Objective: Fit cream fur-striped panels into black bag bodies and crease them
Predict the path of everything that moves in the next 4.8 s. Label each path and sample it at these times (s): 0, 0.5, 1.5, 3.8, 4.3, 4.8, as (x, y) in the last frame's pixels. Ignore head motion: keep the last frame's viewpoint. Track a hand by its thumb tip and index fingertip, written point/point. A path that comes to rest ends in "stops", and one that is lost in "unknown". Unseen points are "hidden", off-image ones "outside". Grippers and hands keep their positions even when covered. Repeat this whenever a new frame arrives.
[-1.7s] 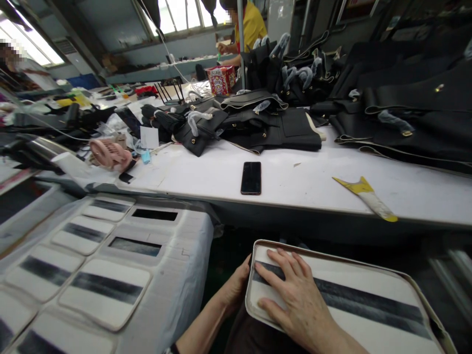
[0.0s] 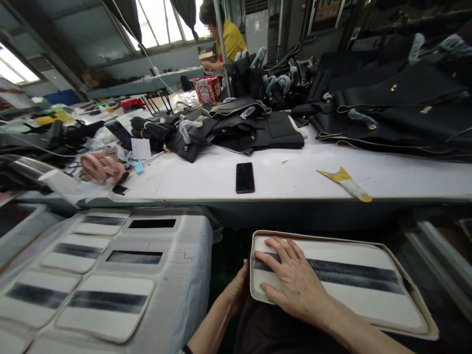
left hand: (247, 259)/(269, 263) (252, 255)/(262, 249) (260, 254)/(259, 240) (400, 317)/(422, 298) (393, 312)/(410, 281) (412, 320)/(414, 283)
right hand: (269, 282)/(256, 256) (271, 281)/(257, 255) (279, 270)/(270, 240) unknown

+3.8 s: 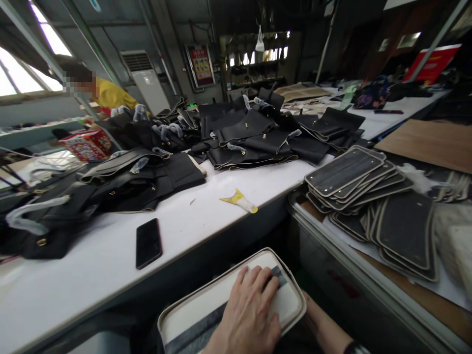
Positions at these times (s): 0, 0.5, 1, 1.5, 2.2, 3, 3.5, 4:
black bag body with beige lining: hidden hidden hidden (295, 288) (296, 288) (286, 287) stops
cream panel with dark stripe: (225, 315) (228, 310) (228, 313) (226, 313) (226, 316) (221, 317) (218, 313) (216, 316)
left hand: (277, 320)/(284, 288) (274, 319)/(279, 274) (284, 316)/(280, 276) (283, 317)/(278, 276) (281, 314)/(275, 279) (284, 312)/(284, 289) (287, 312)/(280, 281) (287, 311)/(282, 273)

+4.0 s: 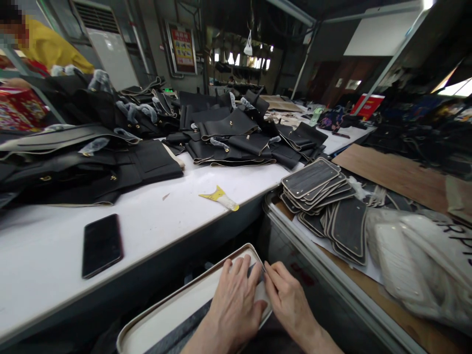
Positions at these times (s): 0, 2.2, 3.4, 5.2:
black bag body with beige lining: (265, 280) hidden outside (209, 283)
cream panel with dark stripe: (195, 320) (208, 318) (201, 331) hidden
left hand: (269, 302)/(265, 267) (269, 295)/(264, 267) (215, 347)/(222, 338) unknown

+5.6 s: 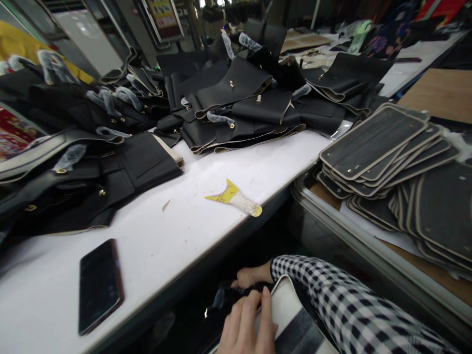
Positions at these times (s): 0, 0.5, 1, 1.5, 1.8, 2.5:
black bag body with beige lining: (236, 305) (233, 308) (216, 328) outside outside outside

